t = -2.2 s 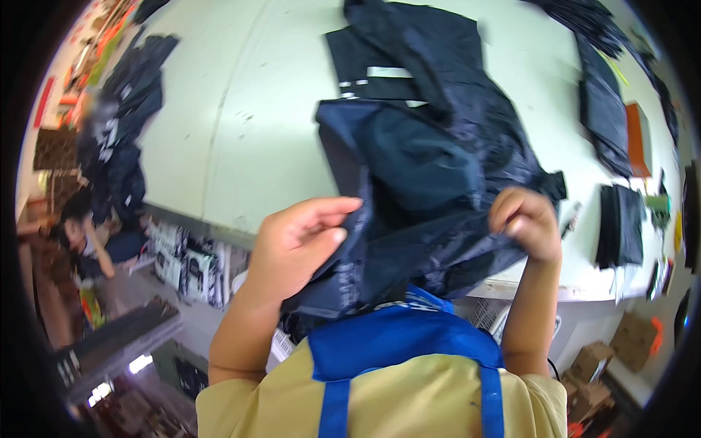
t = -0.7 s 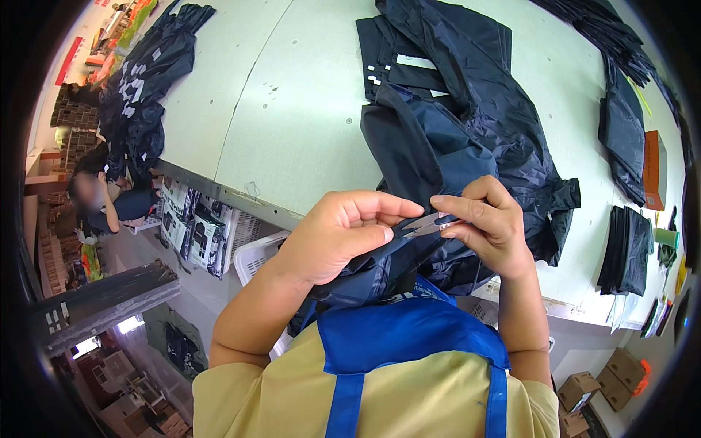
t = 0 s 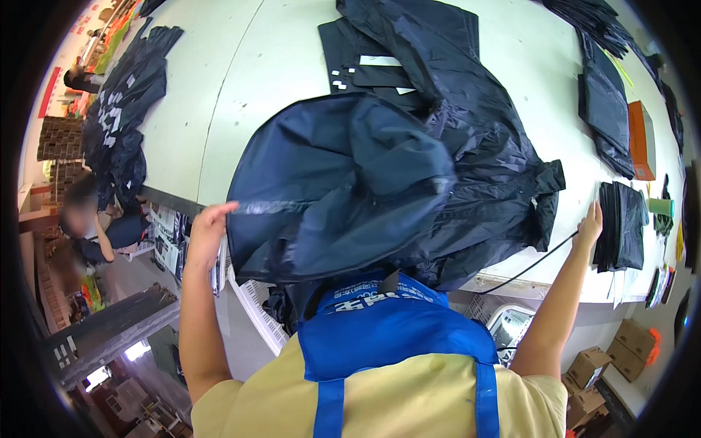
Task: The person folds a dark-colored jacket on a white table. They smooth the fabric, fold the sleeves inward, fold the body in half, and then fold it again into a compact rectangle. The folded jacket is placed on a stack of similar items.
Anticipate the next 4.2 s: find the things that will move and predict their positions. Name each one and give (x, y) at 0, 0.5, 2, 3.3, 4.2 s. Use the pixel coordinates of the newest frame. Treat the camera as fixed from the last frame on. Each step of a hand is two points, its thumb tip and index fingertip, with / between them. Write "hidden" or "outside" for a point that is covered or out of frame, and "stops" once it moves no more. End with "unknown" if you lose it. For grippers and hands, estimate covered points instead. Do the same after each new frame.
dark navy jacket: (422, 175) (418, 168) (426, 155) stops
thread snips on a black cord: (554, 250) (587, 252) hidden (526, 224) (533, 216)
left hand: (223, 221)/(235, 207) (232, 219)/(242, 212) (496, 227)/(492, 218) (493, 248)/(498, 240) (494, 267)/(507, 261)
right hand: (592, 202)/(593, 199) (545, 226)/(547, 217) (583, 227)/(590, 238) (526, 237)/(538, 223) (534, 232)/(547, 217)

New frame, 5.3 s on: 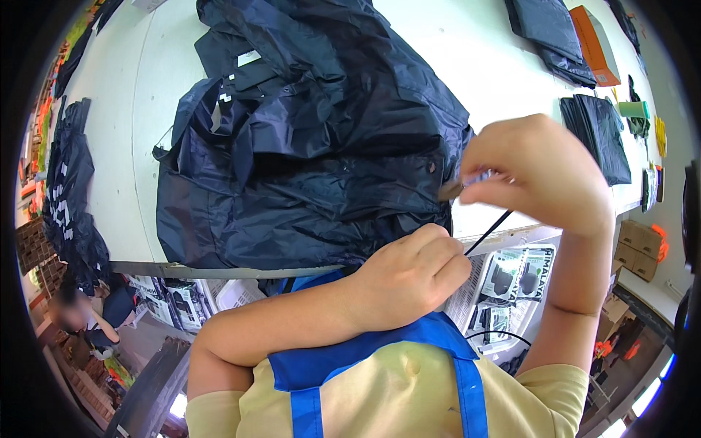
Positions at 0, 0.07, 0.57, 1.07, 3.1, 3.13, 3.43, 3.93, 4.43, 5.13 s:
dark navy jacket: (318, 148) (322, 145) (317, 151) (316, 172) (267, 32) (277, 32) (321, 64) (324, 53) (287, 29) (320, 103)
thread snips on a black cord: (466, 183) (490, 140) (546, 154) stops
left hand: (444, 280)/(454, 267) (445, 276)/(455, 263) (217, 204)/(187, 188) (155, 224)/(157, 224) unknown
right hand: (479, 186)/(488, 164) (500, 151)/(508, 135) (508, 177)/(520, 160) (546, 157)/(536, 146) unknown

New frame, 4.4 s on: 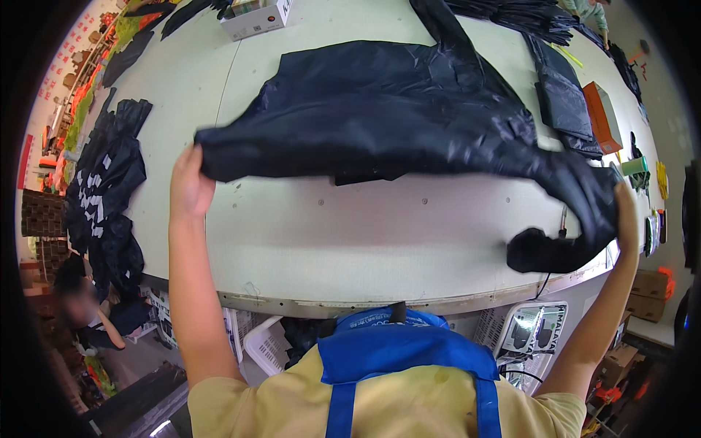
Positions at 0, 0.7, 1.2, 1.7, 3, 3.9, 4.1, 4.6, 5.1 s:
dark navy jacket: (405, 115) (390, 175) (398, 185) (403, 191) (375, 184) (369, 187) (368, 188) (375, 192) (378, 202)
left hand: (198, 146)/(213, 136) (255, 244)/(243, 229) (395, 281)/(398, 252) (432, 292)/(442, 275) (264, 236)/(256, 234) (231, 252)/(231, 250) (230, 252)/(231, 246) (257, 262)/(255, 260) (286, 316)/(281, 302)
right hand: (620, 185)/(613, 181) (491, 334)/(497, 315) (474, 352)/(472, 353) (499, 268)/(483, 255) (396, 298)/(392, 263) (398, 273)/(399, 244) (403, 279)/(404, 248) (430, 261)/(444, 233) (468, 297)/(461, 279)

